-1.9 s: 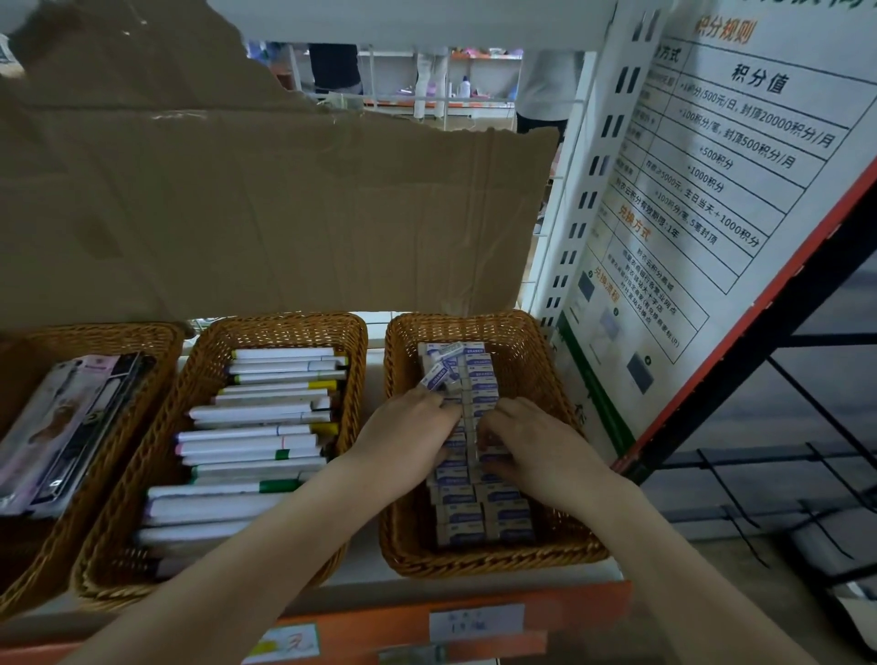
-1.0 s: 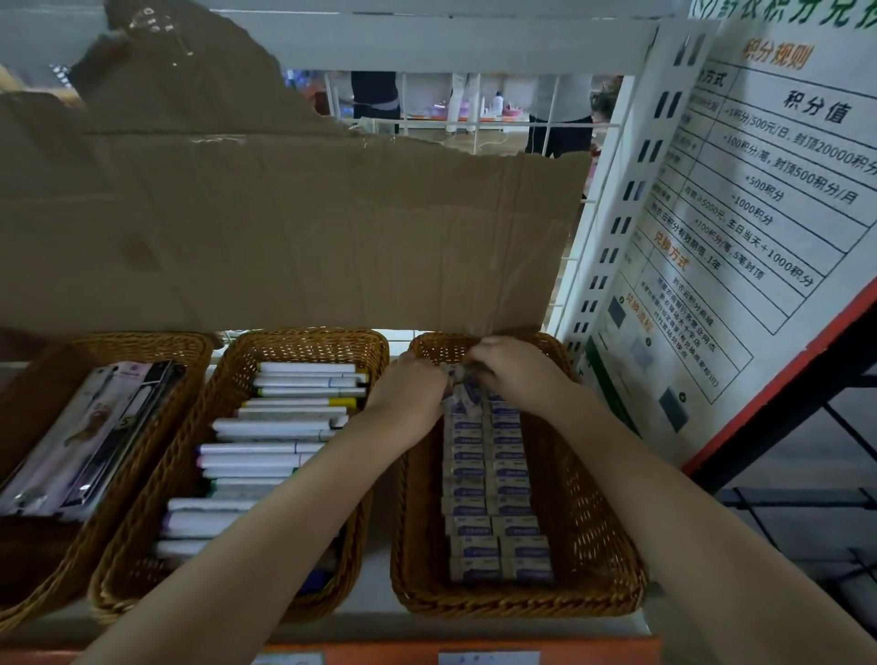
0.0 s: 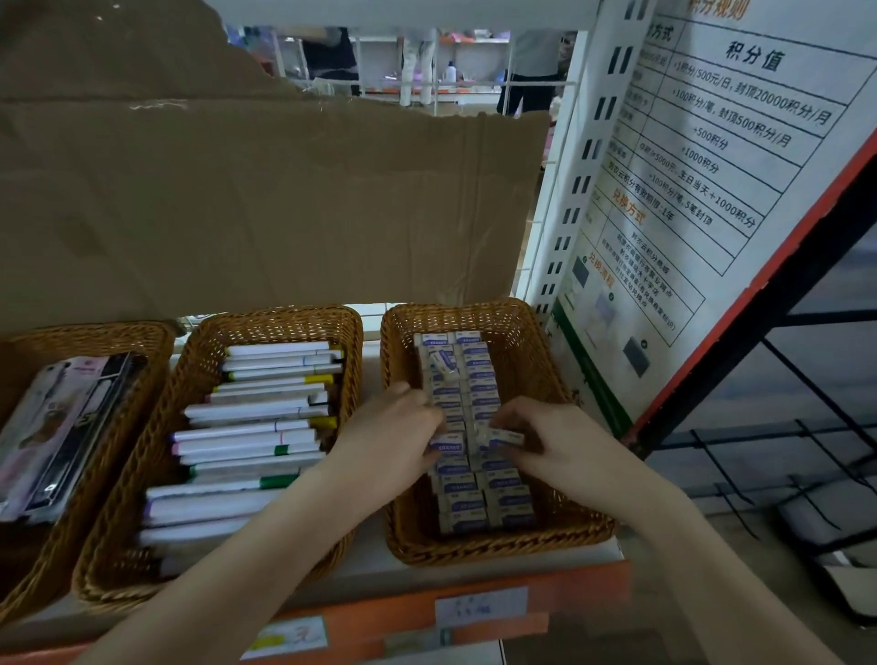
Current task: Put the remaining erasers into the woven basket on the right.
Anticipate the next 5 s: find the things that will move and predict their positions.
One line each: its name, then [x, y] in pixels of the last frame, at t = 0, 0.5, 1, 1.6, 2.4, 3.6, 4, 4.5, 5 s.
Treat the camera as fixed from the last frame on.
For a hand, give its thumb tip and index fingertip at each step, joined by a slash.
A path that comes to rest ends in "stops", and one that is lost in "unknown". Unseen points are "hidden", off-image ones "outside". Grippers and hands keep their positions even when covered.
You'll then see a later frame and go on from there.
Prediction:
small white and blue eraser: [443, 363] [443, 363] [443, 363] [445, 359] [458, 456] hidden hidden hidden hidden
left hand: [455, 437]/[455, 414] [459, 442]/[463, 411] [448, 401]/[442, 388] [455, 434]/[449, 430] [472, 528]/[455, 546] [111, 422]/[108, 411] outside outside outside
right hand: [495, 442]/[485, 415] [489, 455]/[484, 430] [476, 405]/[465, 396] [453, 361]/[434, 350] [449, 456]/[443, 436] [245, 409]/[245, 383] outside outside outside

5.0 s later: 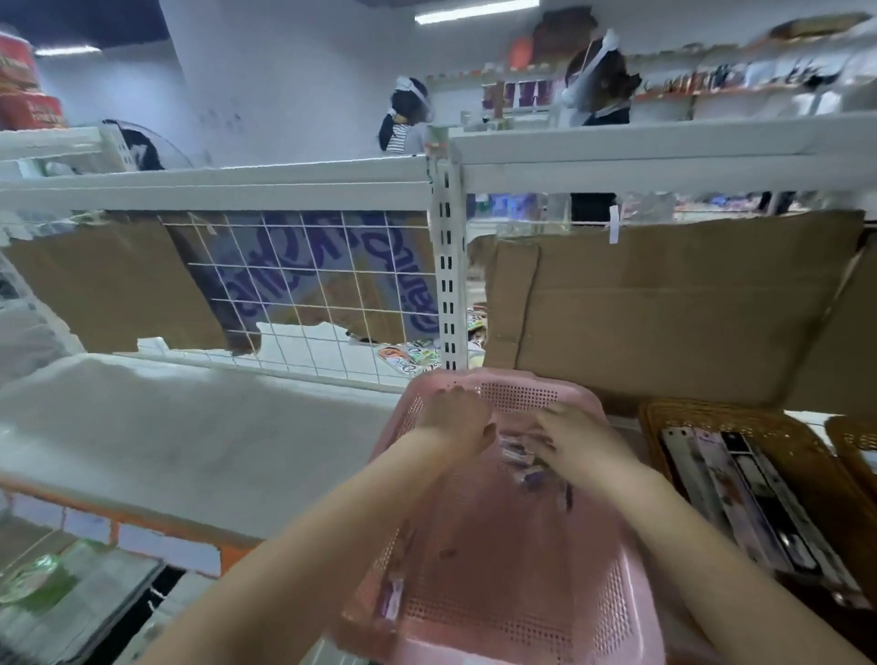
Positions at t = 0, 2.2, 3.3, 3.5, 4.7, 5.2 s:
handful of white and blue erasers: [522, 458] [550, 469] [554, 488] [553, 490] [753, 481] outside
left hand: [490, 414]/[478, 415] [559, 448]/[566, 430] [562, 488]/[558, 465] [561, 489]/[564, 469] [750, 475]/[737, 453] outside
right hand: [522, 427]/[518, 412] [524, 620]/[524, 652] [530, 619]/[524, 648] [530, 619]/[526, 652] outside/[874, 567] outside

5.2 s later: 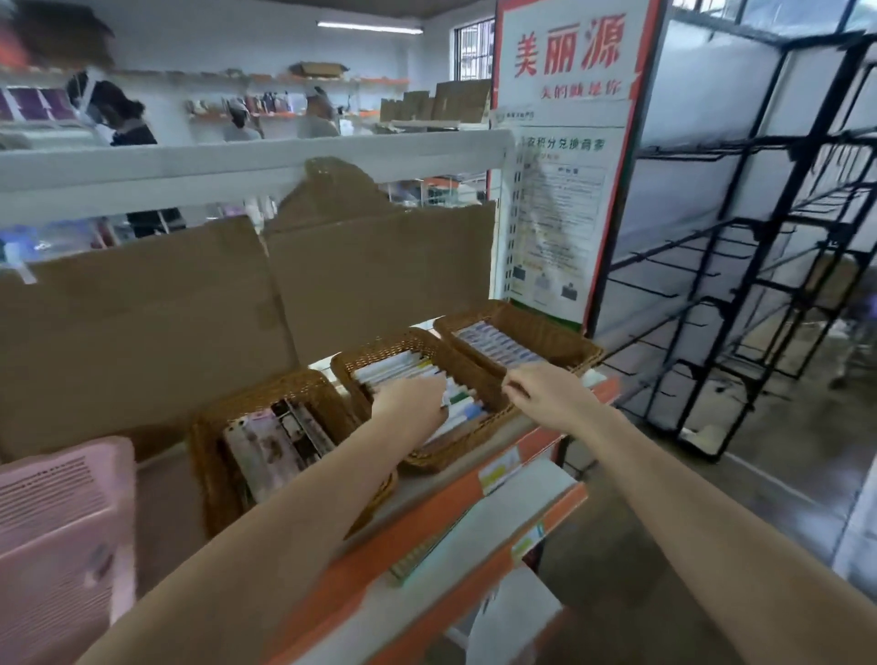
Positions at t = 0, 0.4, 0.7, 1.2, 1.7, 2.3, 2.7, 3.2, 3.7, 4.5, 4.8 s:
small white and blue eraser: hidden hidden hidden hidden [477, 346] [493, 325] [538, 370] [536, 374] stops
small white and blue eraser: hidden hidden hidden hidden hidden [525, 308] [560, 349] [551, 363] stops
small white and blue eraser: hidden hidden hidden hidden hidden hidden [496, 331] [496, 331] [494, 326] [505, 321] [539, 334]
small white and blue eraser: hidden hidden hidden hidden hidden hidden [508, 316] [508, 316] [508, 314] [517, 304] [553, 319]
handful of white and blue erasers: [412, 370] [502, 335] [503, 328] [495, 327] [484, 331] hidden hidden hidden hidden hidden hidden
left hand: [436, 396]/[434, 388] [496, 335]/[493, 328] [502, 326]/[495, 324] [500, 333]/[483, 315] [469, 331]/[467, 325] [493, 328]/[486, 321] [539, 367]/[531, 358] [529, 374]/[523, 362] [506, 340]/[493, 334] [507, 329]/[499, 320] [542, 342]/[533, 336]
right hand: [503, 383]/[502, 389] [528, 336]/[528, 342] [517, 321]/[517, 330] [500, 310]/[496, 317] [498, 329]/[489, 329] [518, 324]/[513, 314] [552, 359]/[546, 352] [542, 367]/[524, 360] [513, 334]/[505, 332] [507, 321]/[501, 309] [541, 339]/[538, 326]

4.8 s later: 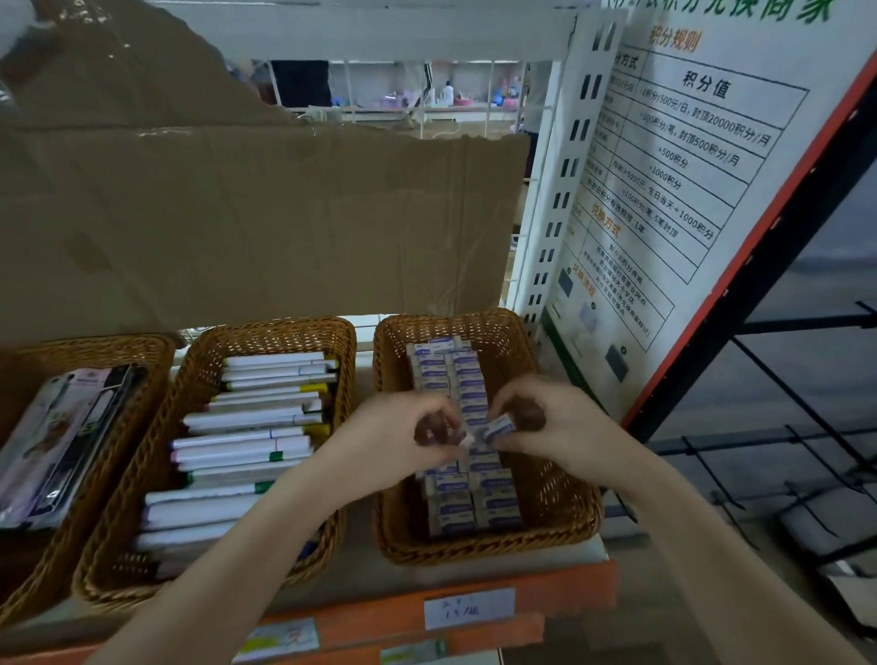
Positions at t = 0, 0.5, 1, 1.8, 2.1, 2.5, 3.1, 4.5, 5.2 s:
small white and blue eraser: [463, 440] [455, 499] [453, 497] hidden hidden hidden hidden hidden hidden
small white and blue eraser: [496, 428] [498, 493] [496, 495] hidden hidden hidden hidden hidden hidden
small white and blue eraser: [441, 346] [441, 346] [441, 346] [447, 360] [490, 505] [494, 514] [504, 518] hidden hidden
left hand: [474, 452]/[466, 431] [458, 500]/[469, 457] [473, 485]/[458, 479] [468, 565]/[464, 549] [471, 557]/[465, 547] [468, 563]/[464, 551] [470, 557]/[463, 550] [130, 455]/[132, 432] outside
right hand: [482, 441]/[485, 417] [490, 491]/[488, 460] [479, 458]/[475, 444] [442, 369]/[430, 353] [492, 515]/[485, 486] [496, 514]/[501, 484] [509, 509]/[508, 495] [242, 442]/[243, 420] outside

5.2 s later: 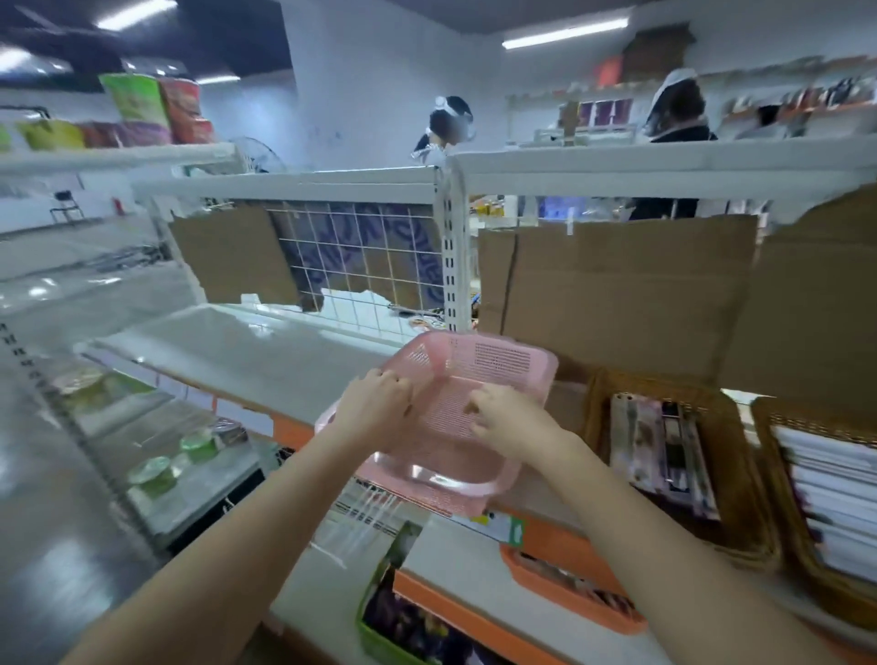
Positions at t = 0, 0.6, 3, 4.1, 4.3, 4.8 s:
left hand: [412, 396]/[406, 398] [401, 421]/[406, 415] [495, 401]/[504, 392] [675, 404]/[660, 423] [824, 466]/[801, 488] outside
right hand: [471, 413]/[468, 404] [421, 426]/[422, 420] [416, 460]/[420, 491] [759, 470]/[774, 506] outside outside

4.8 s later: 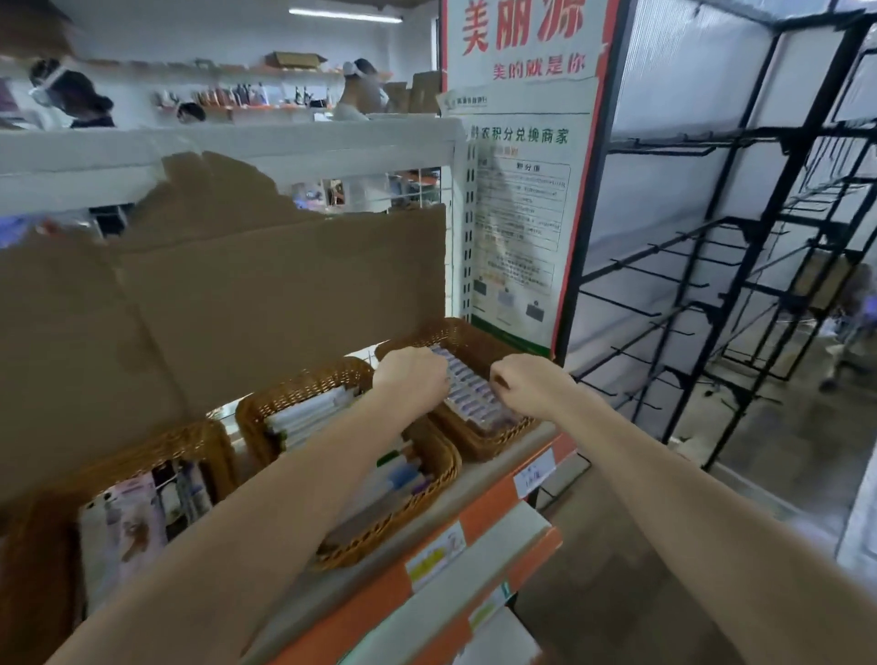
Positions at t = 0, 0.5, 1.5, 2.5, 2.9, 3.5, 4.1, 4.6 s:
small white and blue eraser: hidden hidden [487, 377] [507, 416] [505, 426] stops
small white and blue eraser: hidden hidden [454, 393] [456, 388] [456, 388] [464, 384] [452, 382] [416, 347]
small white and blue eraser: hidden hidden hidden [471, 376] [471, 376] [475, 374] [473, 375] [445, 341]
left hand: [437, 365]/[430, 382] [477, 366]/[466, 376] [453, 386]/[443, 373] [525, 428]/[517, 438] [520, 429]/[517, 438] [468, 371]/[459, 375] [460, 386]/[451, 377] [420, 328]/[409, 334]
right hand: [492, 381]/[496, 389] [487, 365]/[487, 372] [480, 381]/[472, 380] [504, 415]/[495, 407] [504, 429]/[493, 417] [474, 378]/[458, 372] [467, 379]/[453, 373] [443, 343]/[442, 341]

